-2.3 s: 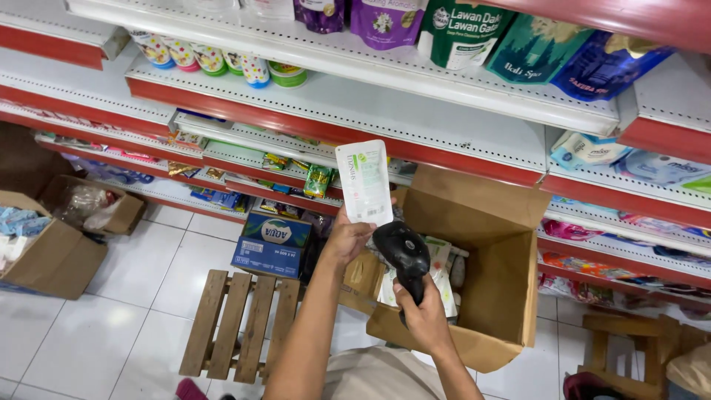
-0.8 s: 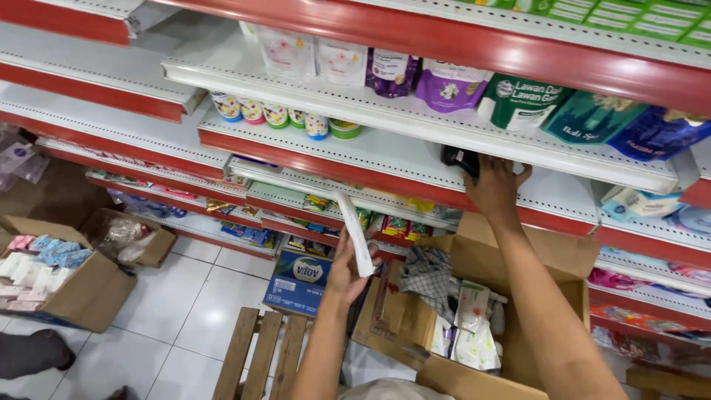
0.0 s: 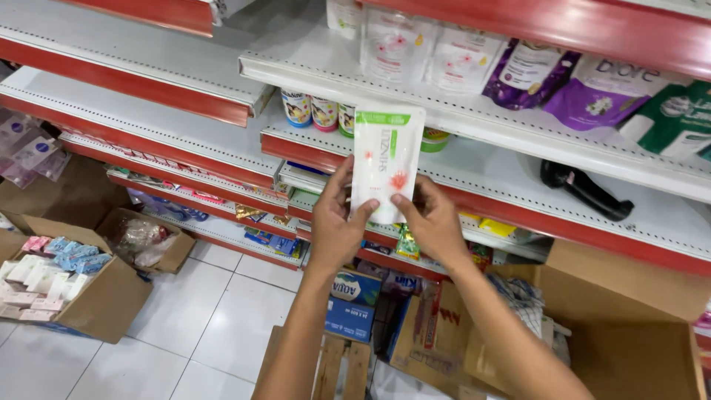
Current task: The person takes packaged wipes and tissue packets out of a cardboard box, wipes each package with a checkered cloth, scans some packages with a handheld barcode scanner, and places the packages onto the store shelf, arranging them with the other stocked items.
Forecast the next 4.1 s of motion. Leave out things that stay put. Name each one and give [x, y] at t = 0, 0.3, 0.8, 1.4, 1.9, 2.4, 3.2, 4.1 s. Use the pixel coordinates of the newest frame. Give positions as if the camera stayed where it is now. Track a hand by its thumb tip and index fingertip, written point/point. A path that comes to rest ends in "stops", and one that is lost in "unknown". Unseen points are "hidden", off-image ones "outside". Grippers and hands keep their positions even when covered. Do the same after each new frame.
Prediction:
white pouch with red flower: [386, 162] [326, 78] [309, 27] [332, 22] [336, 16] [351, 16] hidden hidden
left hand: [377, 204]/[352, 158] [322, 120]/[299, 74] [294, 58]/[277, 0] [315, 45]/outside [338, 55]/outside [328, 45]/outside [450, 343]/[439, 324] [482, 332]/[466, 316]
right hand: [395, 198]/[395, 182] [349, 109]/[368, 88] [315, 92]/[318, 63] [308, 107]/[315, 89] [309, 107]/[317, 89] [316, 102]/[328, 87] [513, 361]/[511, 355] [510, 332]/[513, 340]

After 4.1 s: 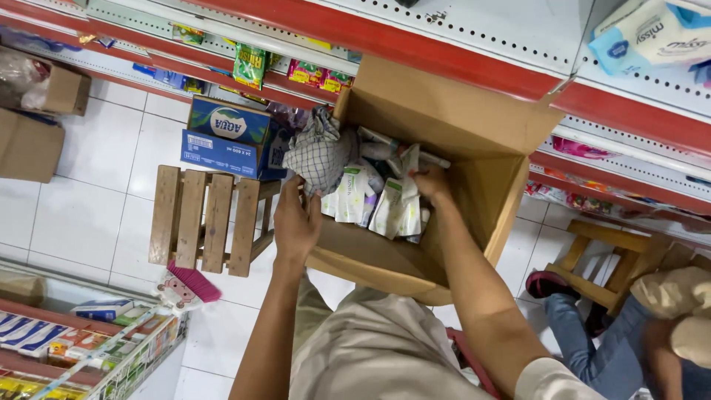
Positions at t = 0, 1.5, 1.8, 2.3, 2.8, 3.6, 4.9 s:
grey checkered cloth: [320, 156] [364, 181] [309, 104] [200, 168] [100, 177] [223, 71] [177, 124]
white pouch with red flower: [409, 183] [216, 208] [243, 195] hidden hidden [96, 185] [143, 209]
left hand: [316, 193]/[301, 177] [160, 212]/[210, 181] [182, 197]/[240, 175] [117, 196]/[190, 174] outside/[47, 159] [67, 196]/[71, 126] [104, 162]/[149, 158]
right hand: [409, 173]/[414, 180] [364, 209]/[368, 168] [222, 165]/[214, 122] [163, 247]/[160, 213] [14, 274]/outside [226, 68]/[211, 49] [90, 187]/[108, 164]

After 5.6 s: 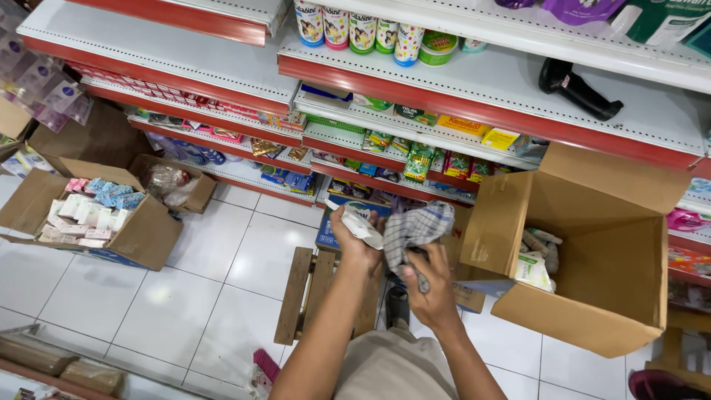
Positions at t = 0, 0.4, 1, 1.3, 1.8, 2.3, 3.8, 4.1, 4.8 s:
black handheld barcode scanner: [578, 89] [578, 89] [578, 89] [578, 89] [578, 89] [578, 89] [411, 258] [409, 257] [573, 123]
grey checkered cloth: [417, 231] [403, 222] [409, 215] [409, 214] [407, 205] [466, 108] [468, 115] stops
white pouch with red flower: [359, 226] [363, 229] [359, 217] [359, 220] [357, 206] [381, 204] [375, 177] [376, 178] [400, 169]
left hand: [340, 208]/[360, 207] [356, 215]/[375, 208] [359, 213]/[375, 210] [364, 214]/[376, 207] [356, 203]/[369, 184] [371, 201]/[386, 177] [376, 192]/[370, 169] [376, 192]/[374, 172] [412, 196]/[391, 166]
right hand: [407, 264]/[409, 252] [400, 254]/[401, 241] [399, 259]/[400, 247] [399, 252]/[402, 242] [406, 240]/[407, 232] [478, 116]/[491, 78] [401, 287]/[410, 280] [398, 286]/[408, 283] [560, 147]/[588, 115]

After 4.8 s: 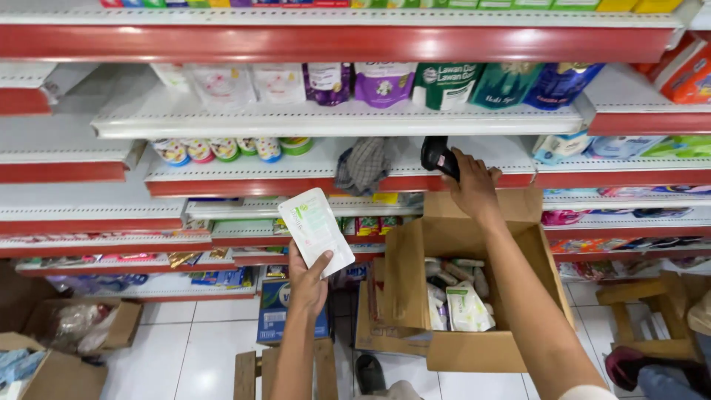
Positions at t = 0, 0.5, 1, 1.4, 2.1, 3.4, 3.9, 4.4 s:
black handheld barcode scanner: [442, 159] [444, 149] [417, 160] stops
white pouch with red flower: [315, 231] [317, 221] [287, 212] [171, 127] [198, 96] stops
left hand: [332, 254]/[307, 230] [307, 243]/[325, 224] [269, 233]/[293, 228] [185, 148]/[172, 131] [187, 107]/[158, 73] [205, 183]/[191, 180] [360, 295]/[355, 289] [413, 287]/[396, 253]
right hand: [445, 178]/[456, 148] [443, 162]/[456, 136] [298, 216]/[296, 219] [214, 136]/[216, 118] [236, 157]/[228, 133] [252, 187]/[250, 165] [422, 327]/[422, 322] [437, 306]/[432, 300]

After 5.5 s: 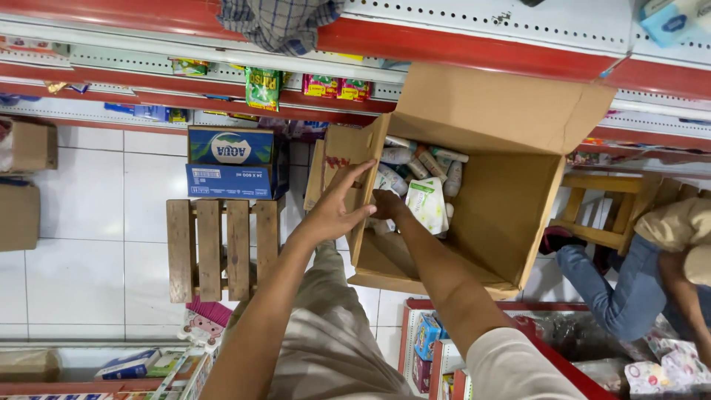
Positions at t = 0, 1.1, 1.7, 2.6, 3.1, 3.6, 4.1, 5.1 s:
grey checkered cloth: [278, 22] outside [105, 312] [130, 294] [196, 288] [115, 238] [162, 318] [184, 265]
white pouch with green and yellow print: hidden [168, 252] [145, 205] [109, 236] [144, 236] [193, 241] [111, 230] [133, 208]
left hand: [374, 210]/[372, 160] [111, 270]/[164, 207] [117, 237]/[163, 202] [69, 269]/[114, 206] [96, 261]/[131, 194] [157, 246]/[196, 213] [85, 254]/[122, 193] [139, 221]/[151, 181]
right hand: [367, 212]/[372, 195] [320, 28]/outside [178, 315]/[137, 284] [194, 351]/[164, 326] [219, 278]/[193, 244] [146, 219]/[98, 195] [193, 310]/[153, 291] [172, 265]/[185, 220]

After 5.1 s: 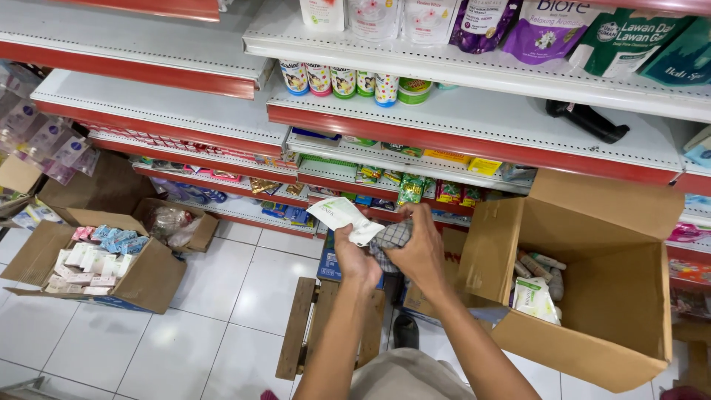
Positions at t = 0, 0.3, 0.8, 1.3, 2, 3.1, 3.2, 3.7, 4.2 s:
black handheld barcode scanner: [585, 119] [585, 119] [585, 119] [585, 119] [484, 207] [398, 261] [408, 250] [520, 121] [534, 118]
grey checkered cloth: [391, 241] [401, 245] [550, 234] [481, 238] stops
white pouch with green and yellow print: [344, 220] [360, 220] [438, 212] [437, 212] [351, 200] [346, 197] [348, 195] [385, 198] [396, 197]
left hand: [348, 226]/[356, 209] [365, 229]/[371, 211] [412, 211]/[445, 198] [414, 217]/[441, 197] [363, 236]/[351, 191] [352, 233]/[348, 191] [356, 223]/[347, 192] [383, 213]/[377, 195] [386, 211]/[410, 194]
right hand: [383, 241]/[406, 211] [393, 250]/[414, 221] [497, 242]/[527, 216] [547, 152]/[573, 126] [474, 231]/[475, 226] [399, 293]/[403, 286] [413, 283]/[414, 264] [519, 142]/[530, 107] [473, 162]/[477, 141]

